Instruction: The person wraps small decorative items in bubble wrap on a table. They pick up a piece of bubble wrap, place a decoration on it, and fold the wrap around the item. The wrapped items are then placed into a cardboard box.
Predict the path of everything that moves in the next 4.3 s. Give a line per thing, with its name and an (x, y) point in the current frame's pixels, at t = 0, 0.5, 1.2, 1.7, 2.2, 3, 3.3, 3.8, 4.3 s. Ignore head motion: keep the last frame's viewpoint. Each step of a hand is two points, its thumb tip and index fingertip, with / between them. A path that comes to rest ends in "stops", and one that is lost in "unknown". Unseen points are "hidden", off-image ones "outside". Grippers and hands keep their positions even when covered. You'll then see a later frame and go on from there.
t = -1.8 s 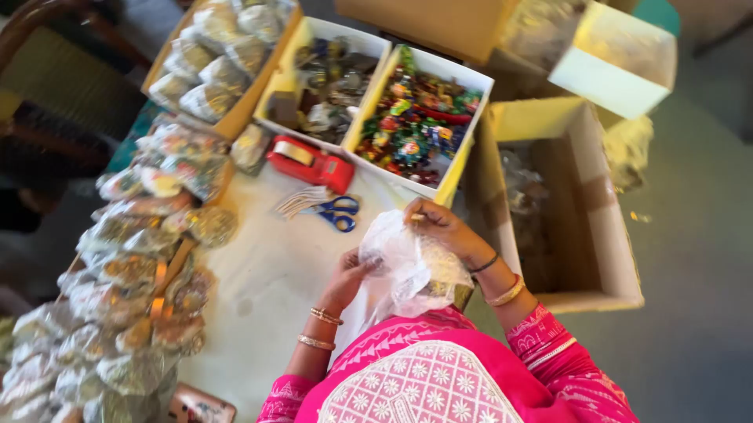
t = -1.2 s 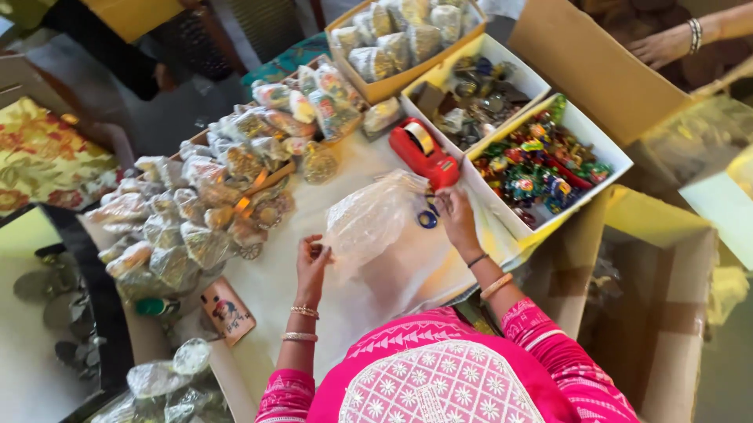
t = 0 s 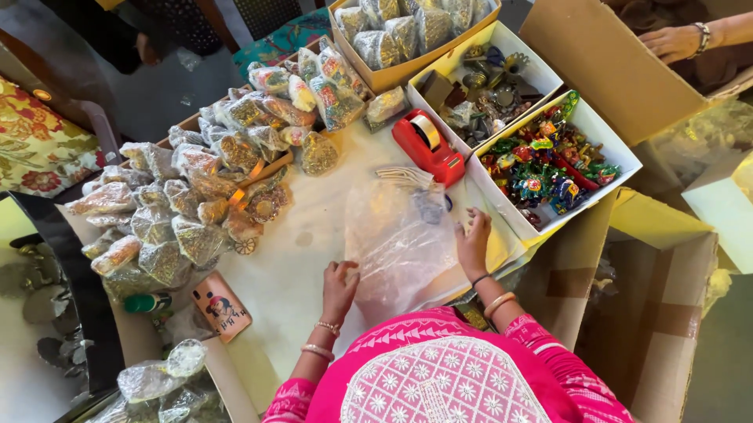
large clear bubble wrap sheet: (398, 241) (369, 238) (377, 224) stops
large clear bubble wrap sheet: hidden hidden hidden hidden (516, 270) (539, 263) (524, 271) (489, 275) (469, 315)
left hand: (356, 276)/(356, 264) (360, 284)/(343, 253) (397, 269)/(395, 241) (395, 269)/(393, 241) (390, 270)/(387, 244) (497, 305)/(509, 296) (498, 293)/(507, 273) (491, 299)/(492, 303) (467, 319)/(468, 298)
right hand: (458, 224)/(467, 210) (459, 257)/(461, 251) (483, 313)/(486, 317) (481, 305)/(474, 293) (516, 287)/(527, 276) (544, 277)/(550, 267) (539, 288)/(550, 279) (477, 304)/(483, 292) (492, 328)/(493, 316)

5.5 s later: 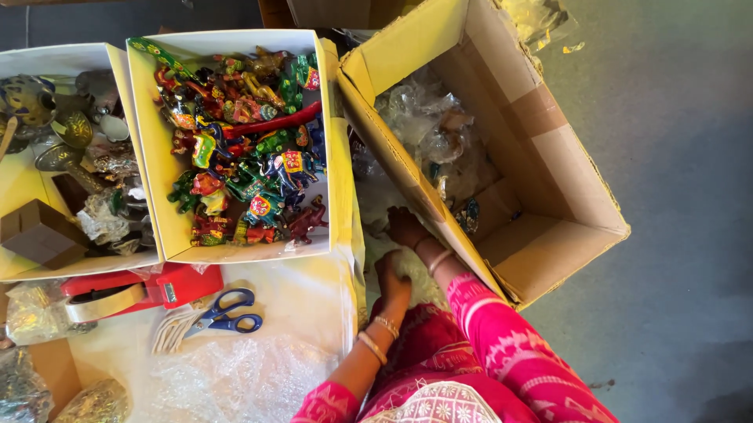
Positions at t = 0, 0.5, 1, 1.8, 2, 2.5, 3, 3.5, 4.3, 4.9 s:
large clear bubble wrap sheet: (412, 276) (401, 319) (347, 341) (343, 355) (337, 363) (315, 359) (276, 370) (260, 416) (247, 417) outside
left hand: (404, 276)/(398, 250) (378, 331)/(386, 302) (300, 350)/(296, 326) (291, 363)/(284, 348) (285, 380)/(280, 366) (261, 380)/(256, 372) (220, 415)/(222, 380) outside (242, 414)/(211, 420) outside
right hand: (388, 229)/(385, 213) (385, 203)/(377, 186) (418, 250)/(404, 231) (415, 235)/(421, 214) (408, 238)/(414, 211) (437, 229)/(424, 215) (366, 302)/(364, 294) (255, 364)/(227, 351) outside (270, 363)/(260, 369)

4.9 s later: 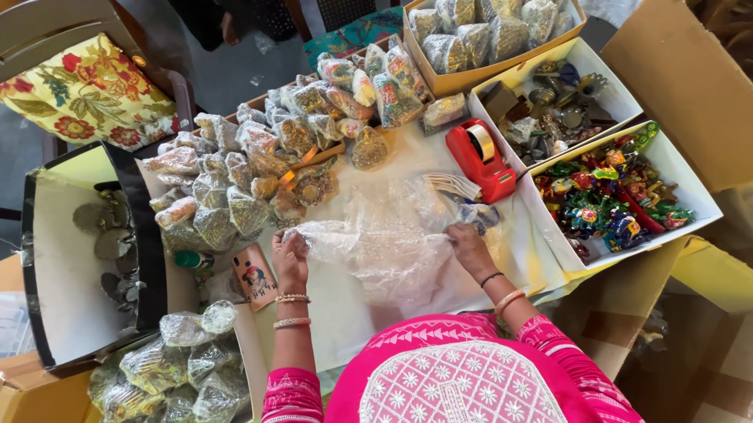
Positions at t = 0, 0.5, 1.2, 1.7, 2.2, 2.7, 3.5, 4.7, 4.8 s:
large clear bubble wrap sheet: (382, 206) (382, 206) (382, 206) (408, 227) (544, 289) hidden hidden hidden hidden
large clear bubble wrap sheet: (386, 253) (421, 249) (435, 258) (414, 257) (557, 304) hidden hidden hidden hidden
small bubble wrap piece: (300, 237) (295, 218) (360, 234) (355, 231) (392, 225) (392, 225) (392, 225) (421, 249) (425, 249)
left hand: (292, 232)/(286, 229) (298, 238)/(310, 226) (403, 274)/(395, 239) (370, 259)/(363, 237) (406, 248)/(405, 226) (429, 259)/(432, 240) (430, 258)/(429, 240) (412, 274)/(412, 255) (417, 279)/(415, 258)
right hand: (452, 239)/(446, 233) (463, 235)/(469, 217) (456, 255)/(448, 239) (444, 282)/(436, 266) (567, 339)/(567, 317) (513, 340)/(528, 329) (513, 327)/(525, 314) (443, 241)/(440, 222) (450, 236)/(447, 222)

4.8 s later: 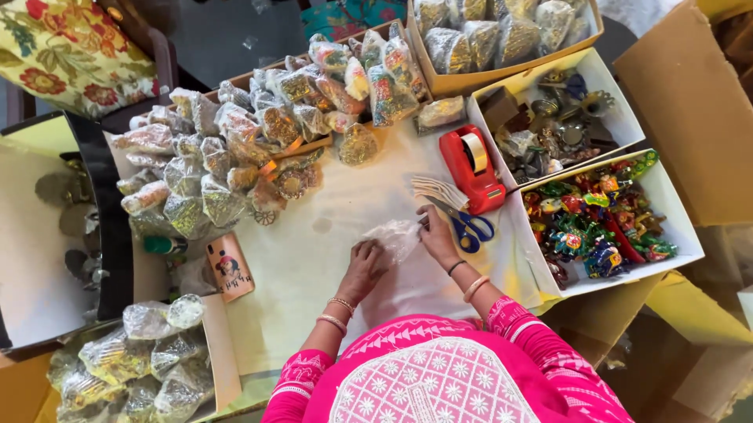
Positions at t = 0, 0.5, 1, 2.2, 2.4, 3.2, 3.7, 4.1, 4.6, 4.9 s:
small bubble wrap piece: (393, 239) (394, 243) (400, 230) (396, 222) (400, 226) (386, 218) stops
left hand: (382, 268)/(382, 247) (380, 246)/(379, 238) (368, 220)/(365, 220) (366, 257)/(367, 252) (377, 246)/(373, 240) (374, 243)/(349, 213) (407, 253)/(394, 219) (403, 254)/(381, 212) (385, 249)/(354, 208) (374, 245)/(348, 210)
right hand: (420, 227)/(419, 212) (420, 224)/(421, 211) (425, 201)/(427, 204) (431, 226)/(428, 224) (426, 220)/(430, 218) (420, 248)/(421, 205) (402, 231)/(395, 210) (408, 227)/(407, 193) (423, 245)/(415, 230) (424, 232)/(422, 221)

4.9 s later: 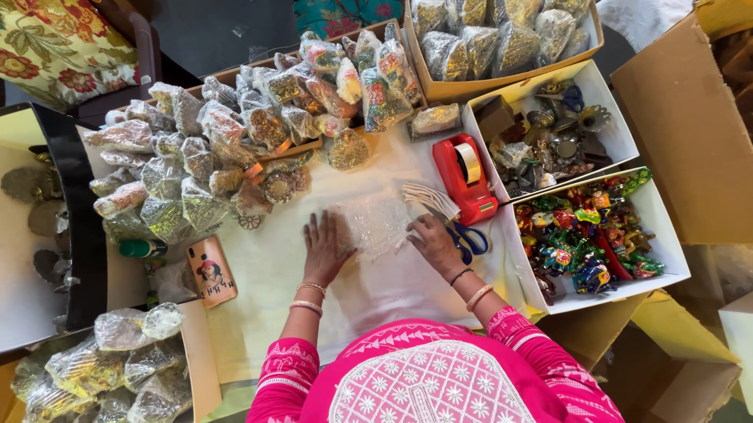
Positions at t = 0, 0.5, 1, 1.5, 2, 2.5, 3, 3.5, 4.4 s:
shiny metallic figurine: hidden hidden hidden hidden hidden hidden hidden (539, 165) (539, 145)
left hand: (359, 251)/(333, 214) (377, 257)/(366, 222) (375, 259)/(363, 223) (347, 255)/(331, 226) (340, 247)/(318, 223) (345, 252)/(334, 226) stops
right hand: (410, 239)/(408, 228) (408, 246)/(405, 243) (396, 245)/(391, 222) (400, 248)/(395, 221) (407, 250)/(402, 220) (423, 227)/(420, 209) (553, 148)/(552, 142) (536, 158)/(549, 148) (529, 156)/(548, 128)

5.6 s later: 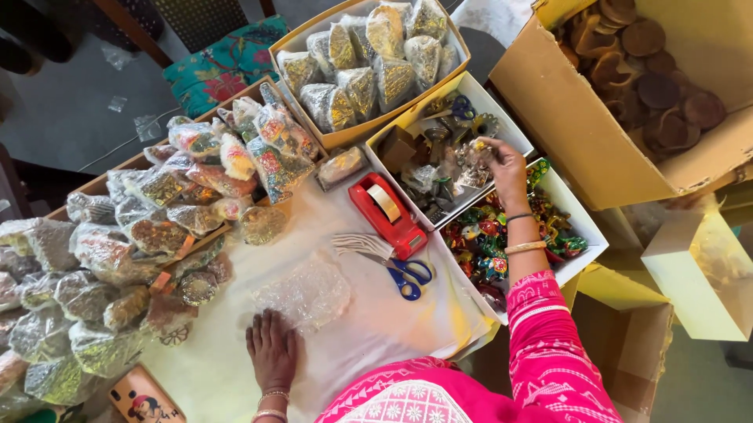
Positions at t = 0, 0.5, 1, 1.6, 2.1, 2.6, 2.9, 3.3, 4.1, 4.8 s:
small bubble wrap piece: (304, 294) (304, 294) (304, 294) (304, 294) (304, 294) (304, 294) (304, 294) (304, 294) (304, 294) (286, 303)
striped white cloth: (362, 244) (362, 244) (362, 244) (327, 247) (316, 305) (307, 278) (354, 260) (336, 315) (362, 244) (356, 226)
shiny metallic figurine: (475, 166) (444, 180) (321, 290) (317, 280) (327, 281) (334, 301) (331, 284) (322, 279) (285, 297) (324, 290)
left hand: (291, 331)/(274, 312) (291, 329)/(270, 311) (318, 312)/(315, 295) (308, 289)/(320, 283) (295, 295)/(320, 294) (326, 291)/(334, 289) (328, 294)/(334, 289) (318, 292)/(314, 283) (292, 304)/(286, 297) (317, 324)/(293, 312)
right hand: (478, 152)/(478, 140) (454, 172)/(454, 161) (323, 276)/(318, 267) (339, 253)/(335, 243) (335, 314)/(318, 313) (320, 282)/(309, 269) (351, 239)/(345, 238) (328, 302)/(319, 298) (358, 261)/(366, 267) (335, 317)/(331, 293)

